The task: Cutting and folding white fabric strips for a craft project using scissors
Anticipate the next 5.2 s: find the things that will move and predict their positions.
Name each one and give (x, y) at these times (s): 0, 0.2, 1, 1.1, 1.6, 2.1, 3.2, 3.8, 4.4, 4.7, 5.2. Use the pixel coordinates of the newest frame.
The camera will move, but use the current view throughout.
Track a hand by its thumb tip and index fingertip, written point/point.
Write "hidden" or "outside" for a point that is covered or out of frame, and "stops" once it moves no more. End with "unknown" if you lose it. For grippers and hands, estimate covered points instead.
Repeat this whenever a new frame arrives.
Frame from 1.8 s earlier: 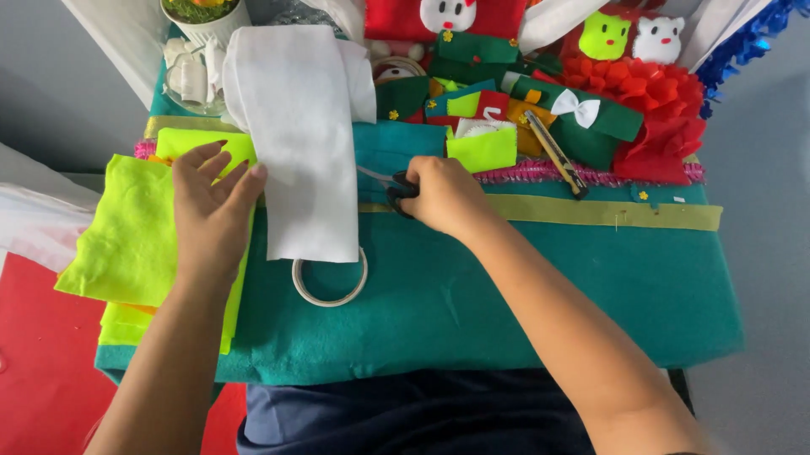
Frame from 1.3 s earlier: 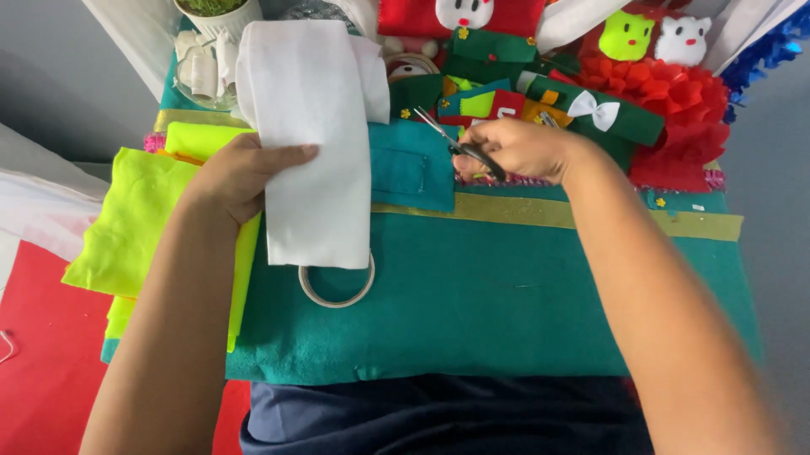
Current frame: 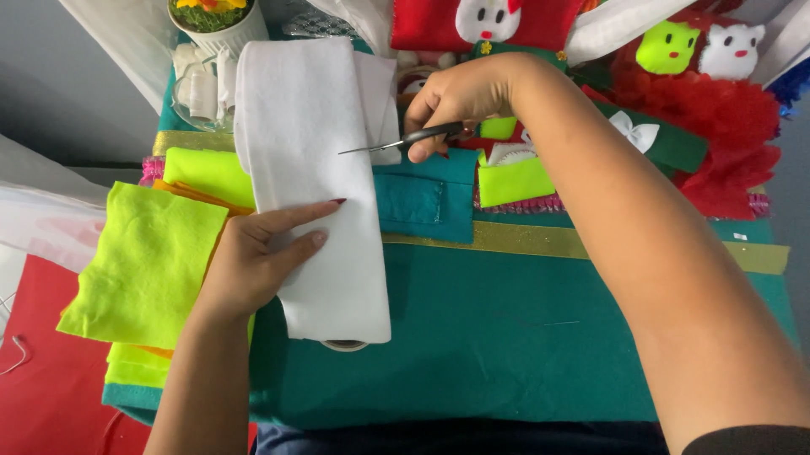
black-handled scissors: (410, 139) (413, 140) (405, 145) (406, 146) (411, 151) (406, 145) (403, 149) (409, 149) (388, 154) (375, 163) (373, 161)
long white felt strip: (310, 158) (309, 157) (306, 162) (307, 163) (303, 171) (306, 171) (304, 171) (305, 169) (304, 171) stops
left hand: (322, 236)/(335, 206) (323, 236)/(333, 199) (316, 261)/(326, 216) (320, 272)/(326, 225) (308, 313)/(327, 278) (317, 324)/(339, 287) (315, 327)/(339, 291) (313, 331)/(337, 297) (313, 339)/(339, 303) (318, 343)/(344, 308) (312, 343)/(336, 308)
right hand: (410, 160)/(432, 156) (412, 161)/(438, 154) (411, 163)/(423, 163) (409, 164)/(423, 165) (416, 168)/(434, 168) (408, 161)/(431, 161) (406, 169)/(431, 163) (417, 170)/(436, 169) (391, 175)/(416, 183) (372, 189)/(407, 190) (377, 183)/(396, 188)

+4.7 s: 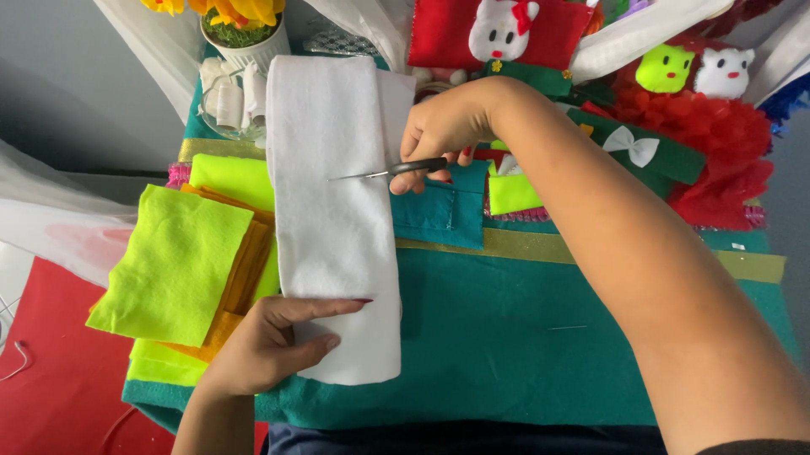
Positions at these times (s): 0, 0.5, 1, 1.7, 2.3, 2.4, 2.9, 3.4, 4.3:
black-handled scissors: (395, 169) (392, 168) (392, 168) (391, 170) (382, 173) (377, 176) (375, 173) (402, 182) (370, 182)
left hand: (337, 340)/(362, 307) (331, 340)/(354, 307) (331, 339)/(354, 306) (327, 339)/(350, 306) (329, 342)/(353, 311) (330, 342)/(356, 312) (325, 346)/(348, 314) (307, 355)/(319, 264) (325, 351)/(334, 265)
right hand: (391, 193)/(424, 196) (396, 188)/(413, 194) (394, 188)/(414, 197) (397, 191)/(418, 194) (380, 195)/(411, 204) (375, 199)/(411, 202) (374, 198)/(412, 199) (403, 197)/(428, 215) (368, 202)/(404, 208)

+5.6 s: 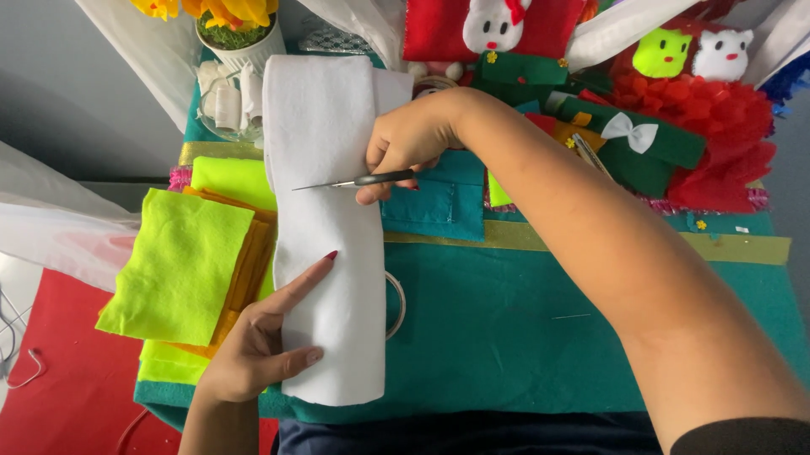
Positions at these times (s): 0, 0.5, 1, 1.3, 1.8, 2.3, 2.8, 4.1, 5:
black-handled scissors: (359, 182) (359, 180) (357, 181) (359, 183) (351, 188) (348, 183) (342, 182) (332, 185) (324, 182)
long white felt strip: (320, 171) (320, 168) (319, 168) (319, 168) (319, 168) (315, 169) (316, 164) (311, 160) (332, 116)
right hand: (358, 205)/(394, 201) (359, 206)/(396, 200) (357, 203)/(388, 206) (353, 206)/(388, 199) (345, 212)/(389, 208) (345, 207)/(386, 203) (339, 205)/(383, 206) (331, 211)/(376, 202) (324, 210)/(357, 206)

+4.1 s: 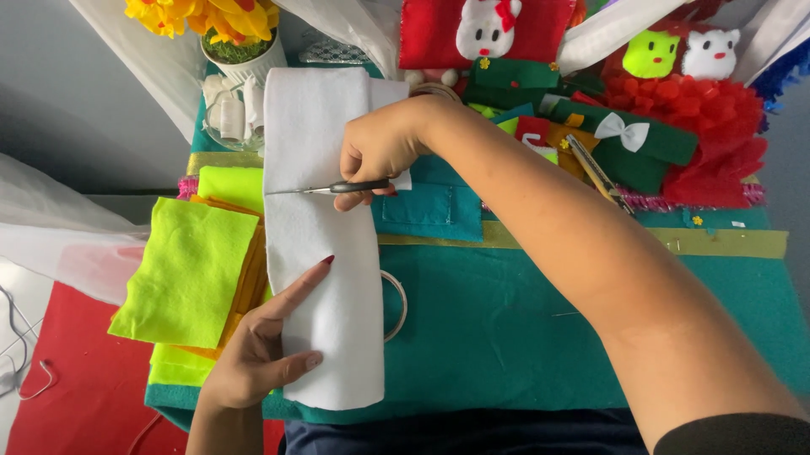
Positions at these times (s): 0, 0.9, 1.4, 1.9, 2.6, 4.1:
black-handled scissors: (333, 188) (325, 186) (494, 291) (532, 338) stops
long white felt strip: (313, 164) (331, 122) (331, 122) (331, 122) (336, 70) (339, 124)
small white felt rectangle: hidden (334, 308) (341, 340) (600, 315) (670, 301) (482, 314)
left hand: (322, 357)/(327, 266) (324, 363)/(333, 271) (309, 391)/(333, 337) (387, 221)/(394, 122) (340, 81)/(344, 49) (452, 319)/(461, 297)
right hand: (333, 214)/(376, 204) (326, 213)/(358, 209) (513, 278)/(496, 221) (649, 294)/(634, 258) (737, 283)/(727, 239) (534, 362)/(552, 339)

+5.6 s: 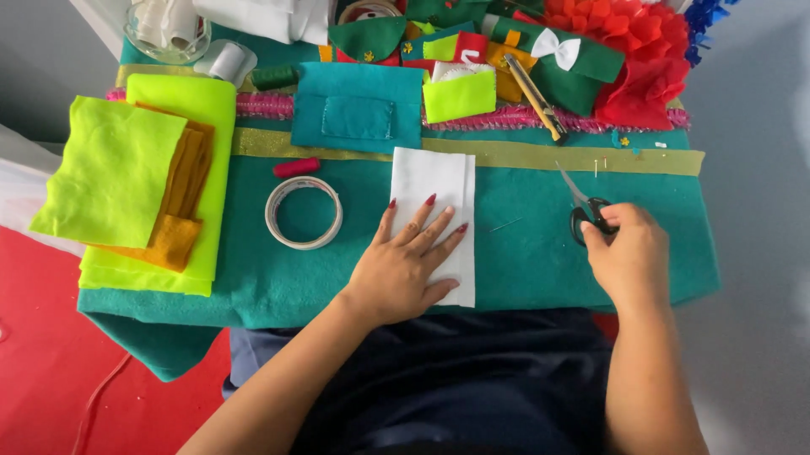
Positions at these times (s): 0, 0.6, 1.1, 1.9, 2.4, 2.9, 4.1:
black-handled scissors: (587, 211) (577, 212) (582, 213) (585, 218) (621, 214) (541, 215) (517, 324)
small white felt rectangle: (433, 221) (433, 221) (433, 221) (433, 221) (399, 214) (455, 238) (432, 216)
left hand: (458, 283)/(466, 229) (466, 309)/(461, 237) (448, 316)/(463, 233) (457, 309)/(464, 255) (355, 215)/(388, 201) (474, 310)/(458, 236) (448, 268)/(434, 222)
right hand: (588, 224)/(603, 214) (575, 223)/(584, 209) (477, 266)/(469, 263) (594, 233)/(606, 219) (602, 217)/(598, 226) (515, 220)/(511, 214) (518, 338)/(493, 350)

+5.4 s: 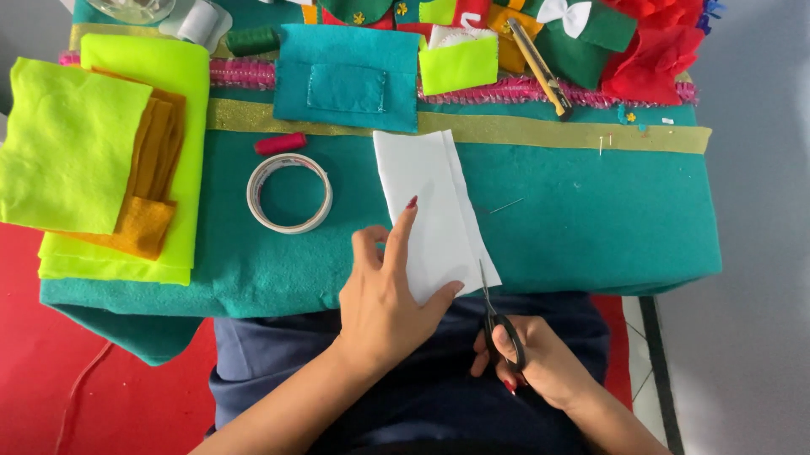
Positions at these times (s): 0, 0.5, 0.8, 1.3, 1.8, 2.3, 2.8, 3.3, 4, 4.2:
left hand: (458, 291)/(408, 202) (459, 291)/(477, 273) (463, 294)/(473, 287) (469, 300)/(480, 295) (475, 299)/(487, 295) (470, 300)/(485, 296) (469, 307)/(479, 305) stops

